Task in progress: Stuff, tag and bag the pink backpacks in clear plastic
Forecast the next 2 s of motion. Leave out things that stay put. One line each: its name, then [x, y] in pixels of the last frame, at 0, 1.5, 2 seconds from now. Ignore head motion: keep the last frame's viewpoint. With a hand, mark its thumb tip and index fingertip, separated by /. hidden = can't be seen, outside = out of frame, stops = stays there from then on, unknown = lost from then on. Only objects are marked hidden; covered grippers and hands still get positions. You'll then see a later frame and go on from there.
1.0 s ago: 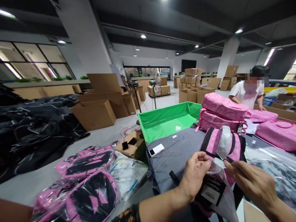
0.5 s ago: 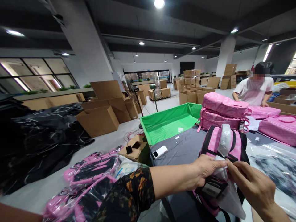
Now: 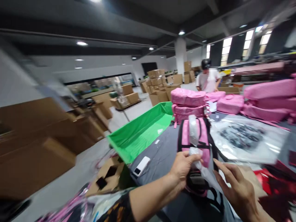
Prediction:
pink backpack with black back panel: [196, 151] [197, 146] [190, 147]
right hand: [216, 169]/[212, 160] outside [195, 146]/[202, 156]

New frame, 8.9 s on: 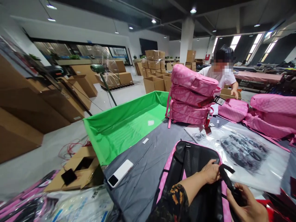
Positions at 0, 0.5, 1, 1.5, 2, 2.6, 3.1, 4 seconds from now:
pink backpack with black back panel: [195, 182] [194, 181] [193, 173] [192, 173] [189, 189] [190, 179] [189, 178] [189, 191]
left hand: [222, 178]/[225, 177] [212, 179]/[216, 175] [190, 168]/[189, 172] [184, 140]/[184, 143] [184, 164]/[185, 160] [197, 171]/[190, 156] [192, 174]/[188, 158] [199, 207]/[198, 197]
right hand: [228, 192]/[233, 189] [226, 169]/[227, 163] [200, 153]/[202, 147] [200, 156]/[201, 150] [200, 172]/[200, 166] [196, 155]/[198, 156] [205, 154]/[202, 150] [190, 190]/[185, 179]

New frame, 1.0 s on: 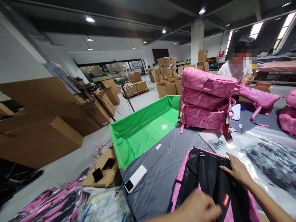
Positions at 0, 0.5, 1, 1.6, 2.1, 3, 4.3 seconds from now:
pink backpack with black back panel: [213, 188] [211, 187] [209, 208] [209, 195] [208, 193] [209, 210] [210, 212]
left hand: [208, 182]/[207, 187] [200, 147]/[200, 151] [201, 175]/[202, 170] [217, 186]/[208, 166] [212, 189]/[206, 169] outside/[221, 221] [202, 221]/[202, 200]
right hand: [219, 164]/[222, 156] [221, 169]/[221, 160] [221, 188]/[221, 180] [216, 166]/[218, 167] [226, 165]/[223, 160] [209, 208]/[203, 194] outside

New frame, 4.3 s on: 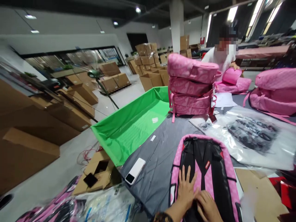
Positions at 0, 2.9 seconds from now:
left hand: [199, 188]/[197, 172] [176, 179]/[182, 173]

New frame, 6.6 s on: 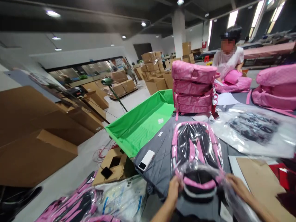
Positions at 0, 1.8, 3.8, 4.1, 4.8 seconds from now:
clear plastic bag: [198, 159] [194, 155] [201, 159] [202, 159] [202, 170]
left hand: [178, 173]/[178, 180] [214, 200]/[211, 190] [226, 203]/[224, 193] [179, 191]/[177, 178] [162, 208]/[162, 217]
right hand: [227, 178]/[229, 183] [230, 211]/[229, 209] unknown

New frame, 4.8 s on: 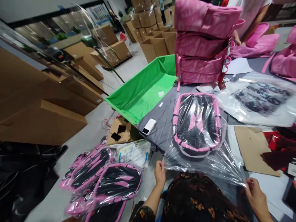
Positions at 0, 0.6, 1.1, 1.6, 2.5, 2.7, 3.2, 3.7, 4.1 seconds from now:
left hand: [164, 160]/[164, 165] [165, 151]/[166, 155] [165, 148]/[165, 153] [161, 150]/[163, 151] [162, 143]/[166, 148] [172, 142]/[172, 139] [197, 170]/[193, 157] [185, 157]/[186, 158] [185, 149]/[184, 151]

